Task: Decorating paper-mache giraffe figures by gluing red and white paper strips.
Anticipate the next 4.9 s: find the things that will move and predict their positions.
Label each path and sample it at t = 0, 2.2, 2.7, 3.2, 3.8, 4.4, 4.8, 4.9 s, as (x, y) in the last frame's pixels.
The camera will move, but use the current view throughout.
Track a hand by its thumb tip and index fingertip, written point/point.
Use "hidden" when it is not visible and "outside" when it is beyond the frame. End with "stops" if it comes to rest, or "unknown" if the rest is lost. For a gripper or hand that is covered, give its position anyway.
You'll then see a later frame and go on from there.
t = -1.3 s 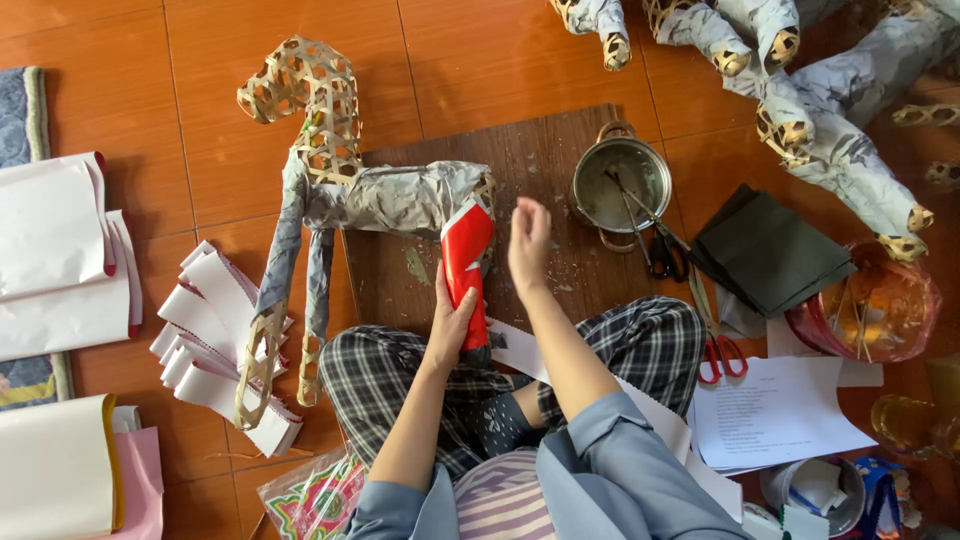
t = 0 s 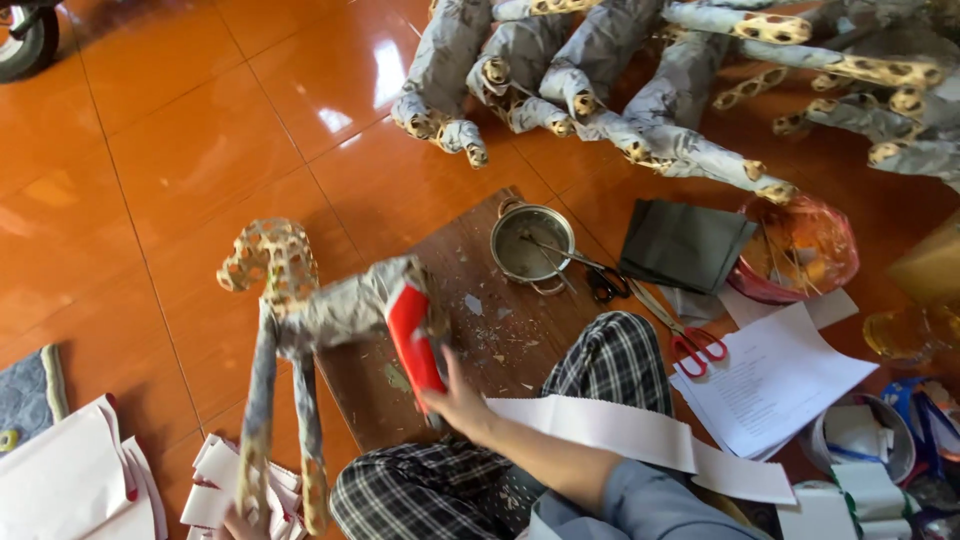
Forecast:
paper-mache bamboo giraffe figure: (342, 310) (370, 237) stops
black paper square: (682, 245) (665, 239) (669, 243) (667, 241) (506, 408) (515, 372) (523, 366) (514, 371)
right hand: (419, 388)/(445, 347) (640, 265)/(643, 248) (647, 265)/(648, 259) (650, 263)/(653, 261) (517, 367)/(531, 362) (519, 390)/(535, 385) (544, 358)/(542, 340) (532, 365)/(527, 340)

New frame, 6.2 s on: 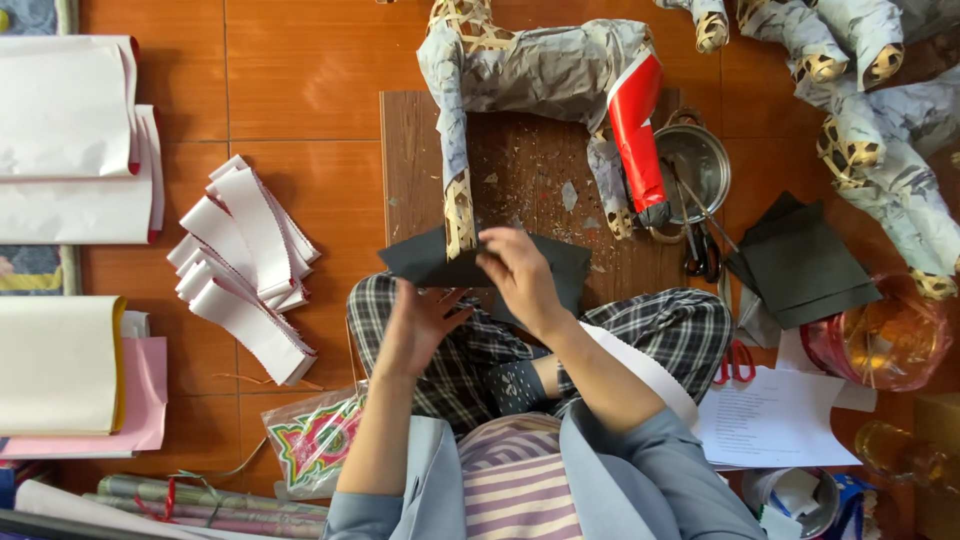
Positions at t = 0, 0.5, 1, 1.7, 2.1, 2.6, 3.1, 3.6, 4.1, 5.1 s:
paper-mache bamboo giraffe figure: (528, 72) (528, 72) (516, 90) (512, 86) (514, 86) (510, 84) (488, 107) (515, 112) (494, 54) (534, 74)
black paper square: (438, 260) (444, 258) (467, 286) (468, 278) (461, 276) (450, 285) (440, 279) (462, 276) (433, 269) (439, 292)
red and white paper strip: (645, 370) (645, 370) (645, 370) (645, 370) (645, 370) (645, 370) (574, 356) (533, 348) (582, 316) (766, 263)
left hand: (413, 277)/(437, 261) (450, 256)/(447, 245) (468, 241)/(444, 219) (472, 247)/(448, 222) (466, 241)/(453, 224) (460, 240)/(449, 224) (454, 242)/(433, 223) (476, 242)/(456, 222) (453, 235)/(443, 225) (454, 256)/(448, 256)
right hand: (473, 268)/(480, 260) (460, 231)/(473, 229) (459, 248)/(464, 245) (470, 273)/(475, 274) (475, 273)/(484, 243) (458, 260)/(454, 252) (530, 311)/(525, 280) (535, 319)/(534, 293) (587, 288)/(592, 277) (648, 188)/(653, 188)

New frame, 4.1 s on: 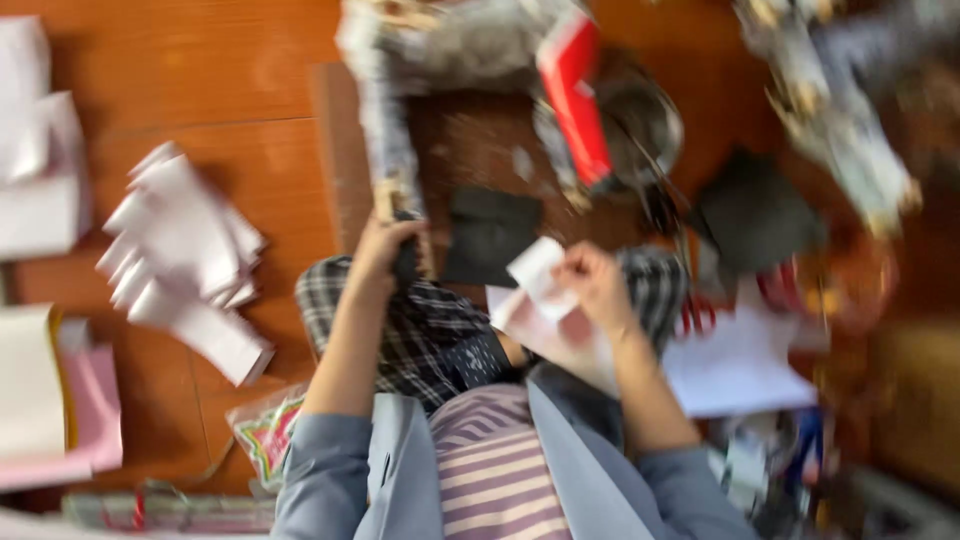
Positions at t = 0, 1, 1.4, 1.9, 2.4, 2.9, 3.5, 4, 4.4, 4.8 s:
paper-mache bamboo giraffe figure: (458, 42) (493, 64) (491, 74) (475, 68) (489, 75) (497, 79) (505, 78) (505, 78) (504, 81) (494, 80)
black paper square: (405, 258) (407, 282) (404, 290) (415, 280) (436, 268) hidden hidden hidden hidden hidden
red and white paper strip: (547, 300) (724, 247) (686, 224) (660, 191) (598, 244) (520, 251) (529, 238) (546, 218) (540, 215) (538, 243)
left hand: (424, 224)/(415, 214) (426, 245)/(421, 245) (423, 251)/(418, 251) (429, 244)/(428, 233) (436, 218)/(434, 220) (374, 261)/(412, 256) (411, 247)/(419, 252) (425, 253)/(413, 243) (464, 250)/(439, 230) (464, 254)/(434, 236)
right hand: (558, 275)/(563, 264) (617, 177)/(623, 176) (583, 156)/(591, 161) (607, 148)/(601, 136) (532, 236)/(524, 206) (442, 282)/(418, 259) (496, 259)/(486, 272) (483, 251)/(487, 239) (480, 251)/(483, 244) (555, 257)/(531, 262)

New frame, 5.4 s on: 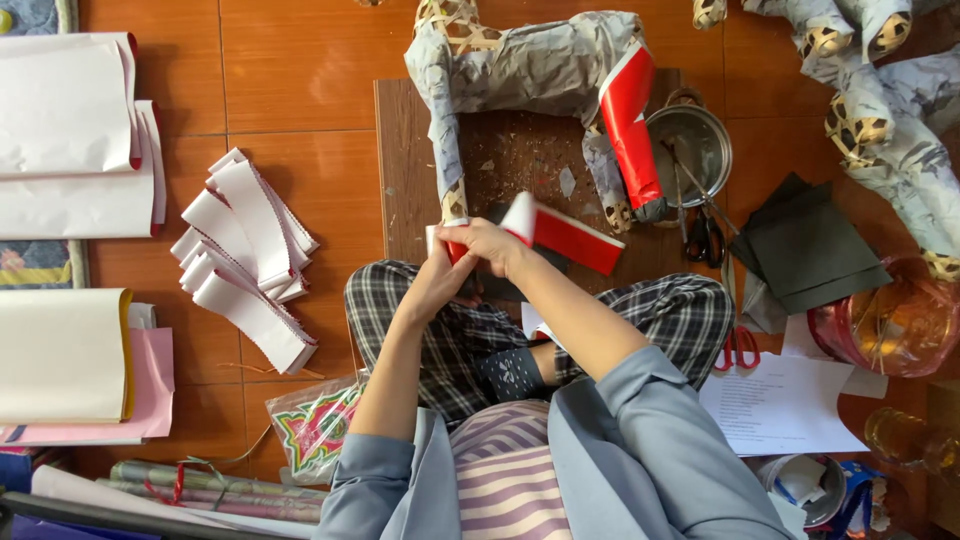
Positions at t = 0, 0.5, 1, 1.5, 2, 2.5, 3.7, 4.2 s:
black paper square: hidden (464, 284) (465, 286) (466, 288) (467, 291) (464, 306) (459, 311) (457, 316)
red and white paper strip: (522, 222) (419, 242) (490, 134) (485, 208) (465, 221) (424, 210) (450, 232) (423, 206)
left hand: (475, 249)/(455, 226) (400, 237)/(330, 216) (541, 192)/(567, 139) (470, 225)/(446, 209) (476, 231)/(438, 202) (398, 161)/(334, 131) (468, 218)/(422, 184) (383, 198)/(322, 176)
right hand: (441, 227)/(436, 233) (447, 230)/(443, 223) (467, 223)/(491, 200) (481, 220)/(472, 220) (440, 196)/(438, 215) (439, 207)/(444, 202) (443, 168)/(424, 190) (436, 178)/(425, 190)

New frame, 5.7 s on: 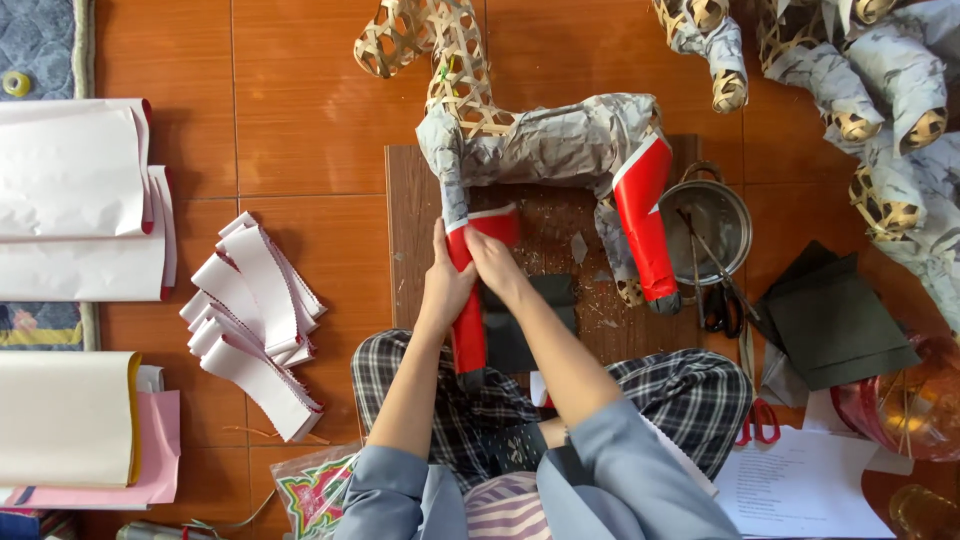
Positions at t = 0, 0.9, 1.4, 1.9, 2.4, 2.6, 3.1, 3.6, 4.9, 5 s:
paper-mache bamboo giraffe figure: (528, 144) (536, 138) (528, 140) (532, 137) (518, 128) (511, 130) (510, 138) (519, 143) (535, 152) (537, 154)
black paper square: (471, 381) (460, 373) (465, 378) (473, 379) (455, 372) (450, 370) (453, 380) (469, 384) (482, 387) (481, 388)
red and white paper strip: (466, 293) (458, 263) (461, 287) (465, 285) (447, 277) (444, 279) (447, 290) (456, 291) (472, 295) (471, 295)
thin wooden glue stick: (694, 267) (694, 267) (694, 267) (694, 267) (724, 257) (736, 253) (712, 268) (658, 239) (501, 245) (499, 236)
left hand: (477, 259)/(430, 221) (466, 200)/(430, 177) (472, 221)/(441, 199) (453, 214)/(396, 194) (434, 189)/(433, 194) (438, 189)/(431, 189) (436, 189)/(431, 188) (435, 195)/(438, 191) (446, 201)/(452, 192) (446, 201)/(453, 193)
right hand: (472, 228)/(460, 239) (472, 203)/(467, 218) (490, 220)/(486, 215) (451, 195)/(445, 193) (608, 235)/(611, 223) (707, 272)/(719, 261) (706, 292)/(703, 280) (701, 292)/(684, 268) (544, 281)/(532, 262) (533, 268)/(522, 247)

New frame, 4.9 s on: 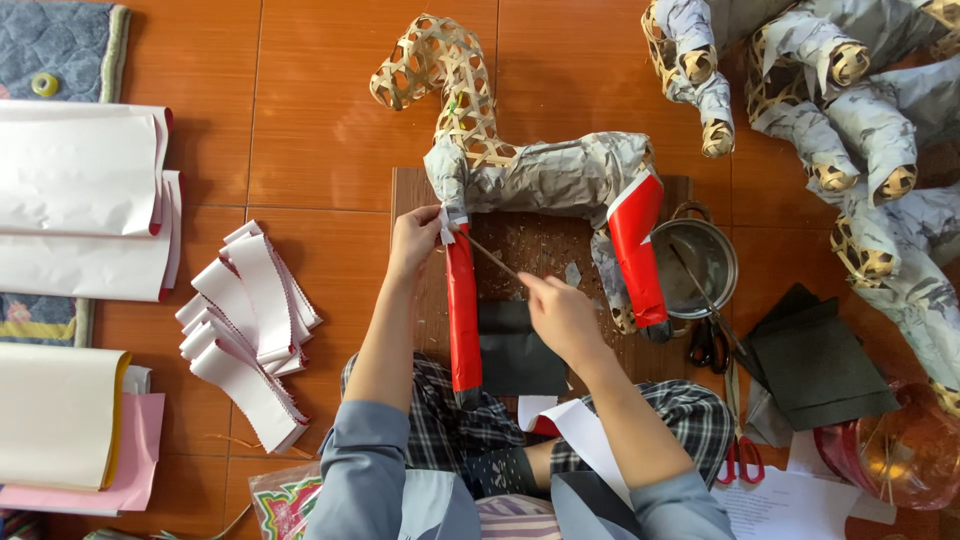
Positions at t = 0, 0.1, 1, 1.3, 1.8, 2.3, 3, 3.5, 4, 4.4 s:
paper-mache bamboo giraffe figure: (528, 177) (530, 179) (527, 167) (538, 172) (536, 167) (452, 82) (397, 181) (396, 172) stops
black paper square: (468, 397) (466, 399) (461, 391) (461, 400) (466, 387) (526, 394) hidden hidden hidden hidden
black paper square: (518, 348) (518, 348) (518, 348) (518, 348) (518, 348) (518, 348) (526, 347) (547, 364) (534, 360) (537, 353)
red and white paper strip: (462, 307) (461, 307) (455, 296) (459, 295) (464, 291) (472, 230) (502, 287) hidden hidden hidden
thin wooden glue stick: (492, 256) (491, 249) (696, 298) stops
left hand: (442, 216)/(448, 208) (442, 216)/(449, 209) (462, 212)/(452, 201) (468, 218)/(463, 215) (476, 229)/(422, 184) (320, 311)/(372, 300) (497, 325)/(476, 287) (500, 363)/(502, 344) (489, 351)/(491, 351) (490, 350)/(493, 351)
right hand: (532, 293)/(521, 273) (522, 280)/(512, 260) (617, 303)/(619, 291) (449, 343)/(458, 311) (450, 338)/(466, 299) (520, 322)/(479, 284) (554, 317)/(571, 315) (586, 336)/(586, 330) (575, 345)/(577, 353) (583, 340)/(584, 342)

